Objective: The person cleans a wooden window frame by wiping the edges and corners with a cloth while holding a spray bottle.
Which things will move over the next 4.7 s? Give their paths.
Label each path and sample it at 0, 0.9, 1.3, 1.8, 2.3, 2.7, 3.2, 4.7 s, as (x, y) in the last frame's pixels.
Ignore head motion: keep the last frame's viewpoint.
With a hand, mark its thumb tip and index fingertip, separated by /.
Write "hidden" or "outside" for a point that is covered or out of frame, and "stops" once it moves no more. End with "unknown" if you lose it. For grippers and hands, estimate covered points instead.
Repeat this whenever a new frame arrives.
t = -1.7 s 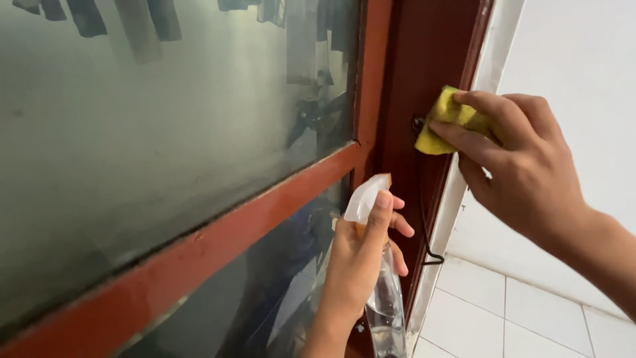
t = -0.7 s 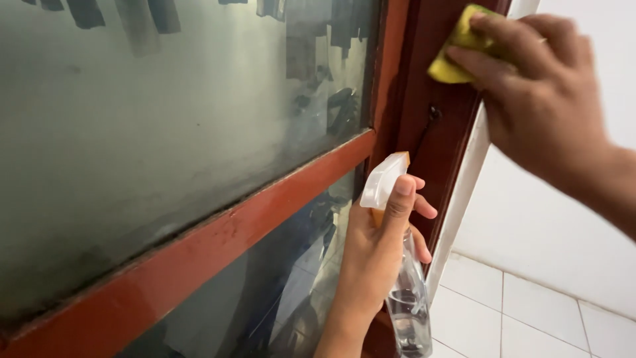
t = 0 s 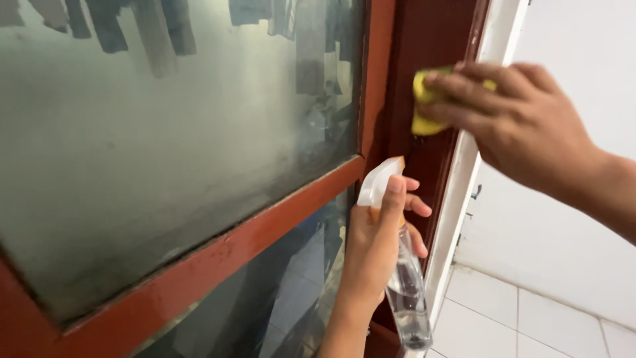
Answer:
clear spray bottle with white nozzle: (399, 259) (405, 201) (410, 172) (408, 150) (398, 126) (396, 114) (376, 118) (361, 137)
yellow-green cleaning cloth: (437, 99) (429, 75) (427, 40) (440, 19) outside outside outside outside
left hand: (392, 178)/(416, 189) (404, 103)/(424, 125) (406, 65)/(424, 90) (413, 33)/(421, 67) (405, 1)/(411, 43) outside/(408, 35) outside/(381, 39) (354, 25)/(365, 60)
right hand: (458, 115)/(423, 99) (453, 102)/(406, 84) (446, 87)/(417, 60) (440, 63)/(432, 22) (449, 42)/outside outside outside (418, 5)/outside

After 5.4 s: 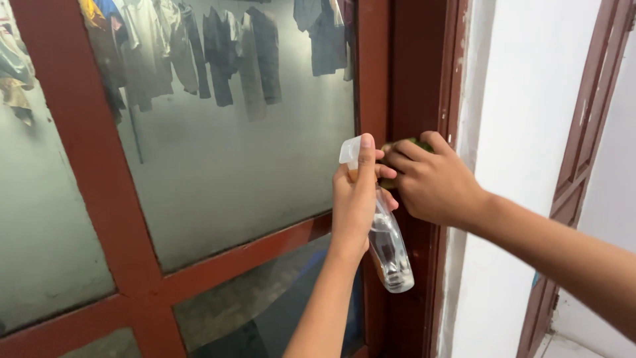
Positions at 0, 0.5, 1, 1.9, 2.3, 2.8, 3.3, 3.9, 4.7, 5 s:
clear spray bottle with white nozzle: (381, 218) (382, 231) (387, 231) (393, 242) (384, 264) (392, 299) outside outside outside outside
yellow-green cleaning cloth: (407, 154) (395, 160) (435, 140) (411, 165) (399, 168) (409, 218) (409, 272) (403, 322) outside outside
left hand: (363, 138)/(383, 158) (365, 152)/(384, 170) (373, 151)/(388, 168) (380, 166)/(393, 181) (367, 189)/(380, 203) (379, 224)/(389, 233) (371, 292)/(383, 291) (355, 317)/(373, 328) outside outside
right hand: (409, 182)/(408, 177) (408, 181)/(410, 181) (448, 157)/(426, 143) (421, 177)/(411, 164) (405, 198)/(406, 188) (425, 252)/(425, 242) (421, 304)/(402, 277) outside/(397, 341) outside outside

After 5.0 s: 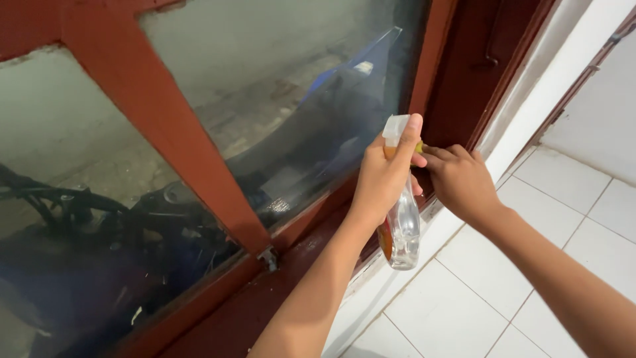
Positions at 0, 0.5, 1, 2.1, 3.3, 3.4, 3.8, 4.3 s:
clear spray bottle with white nozzle: (401, 199) (397, 201) (396, 206) (381, 216) (374, 217) (373, 216) (377, 215) (370, 217)
yellow-green cleaning cloth: (422, 148) (422, 149) (423, 162) (410, 172) (410, 180) (420, 174) (407, 194) (407, 187)
left hand: (416, 118)/(420, 141) (419, 117)/(421, 149) (424, 123)/(425, 154) (403, 133)/(404, 164) (413, 136)/(404, 164) (411, 134)/(404, 157) (417, 135)/(407, 155) (407, 138)/(399, 168)
right hand: (435, 172)/(420, 160) (435, 177)/(417, 163) (437, 187)/(415, 173) (435, 191)/(417, 174) (435, 197)/(413, 181) (446, 188)/(423, 177) (429, 204)/(409, 191) (425, 200)/(415, 188)

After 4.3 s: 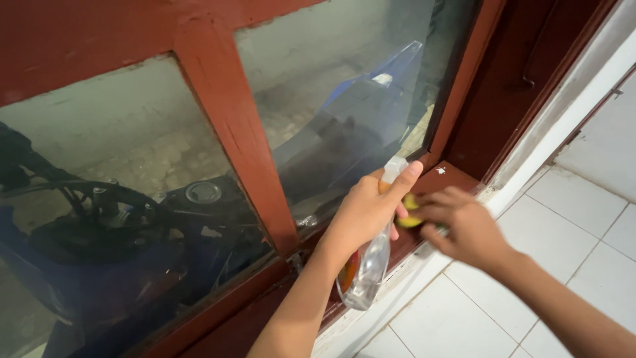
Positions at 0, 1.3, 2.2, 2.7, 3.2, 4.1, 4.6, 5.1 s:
clear spray bottle with white nozzle: (375, 242) (383, 265) (332, 315) (285, 345) outside outside outside outside
yellow-green cleaning cloth: (411, 211) (407, 196) (384, 239) (339, 265) (301, 320) (250, 352) (252, 337) (260, 332)
left hand: (417, 165)/(405, 192) (410, 180)/(405, 207) (350, 230)/(355, 247) (300, 258)/(316, 269) (260, 294)/(287, 298) (169, 350)/(209, 346) outside outside/(228, 347)
right hand: (429, 225)/(420, 212) (426, 218)/(409, 199) (395, 253)/(383, 236) (349, 289)/(343, 270) (317, 336)/(308, 319) outside/(247, 351) (263, 353)/(252, 334) (271, 354)/(262, 332)

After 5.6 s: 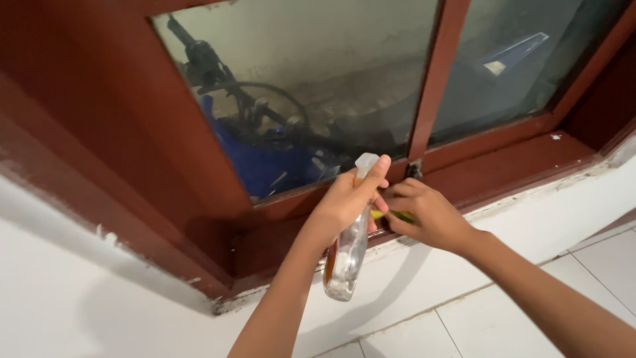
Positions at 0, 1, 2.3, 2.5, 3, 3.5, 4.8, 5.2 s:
clear spray bottle with white nozzle: (351, 232) (475, 188) (560, 128) (581, 105) (619, 66) outside outside outside
yellow-green cleaning cloth: (389, 213) (559, 124) (593, 88) (629, 62) outside outside outside outside
left hand: (385, 158)/(384, 189) (524, 113)/(504, 150) outside/(600, 85) outside/(629, 63) outside outside outside outside
right hand: (393, 222)/(384, 211) (563, 136)/(562, 127) (579, 99)/(581, 95) (613, 66)/(607, 74) outside outside outside outside

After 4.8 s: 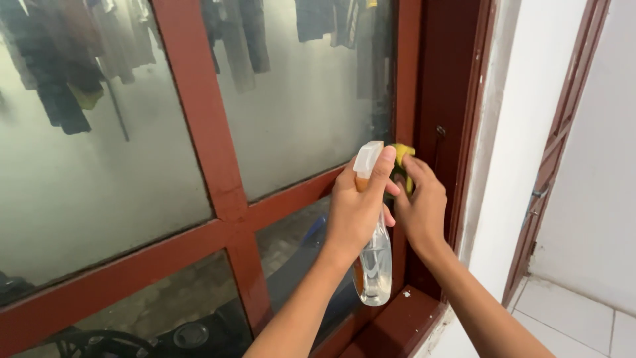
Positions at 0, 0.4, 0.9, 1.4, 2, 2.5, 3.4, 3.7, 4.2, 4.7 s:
clear spray bottle with white nozzle: (376, 232) (379, 219) (384, 223) (378, 224) (362, 219) (371, 184) (389, 136) (386, 138) (329, 209) (250, 277)
yellow-green cleaning cloth: (401, 163) (410, 161) (409, 159) (407, 147) (408, 143) (406, 129) (426, 33) (428, 69) (366, 158) (290, 197)
left hand: (388, 151)/(396, 157) (394, 135)/(400, 149) (397, 139)/(404, 149) (391, 139)/(396, 150) (374, 130)/(381, 145) (396, 86)/(396, 117) (425, 26)/(427, 64) (422, 29)/(423, 69) (343, 111)/(357, 139) (249, 170)/(273, 184)
right hand: (401, 176)/(404, 154) (408, 172)/(416, 150) (405, 170)/(408, 148) (402, 162)/(411, 138) (402, 153)/(412, 133) (398, 145)/(405, 126) (413, 72)/(417, 41) (416, 99)/(417, 69) (359, 177)/(364, 158) (283, 238)/(281, 202)

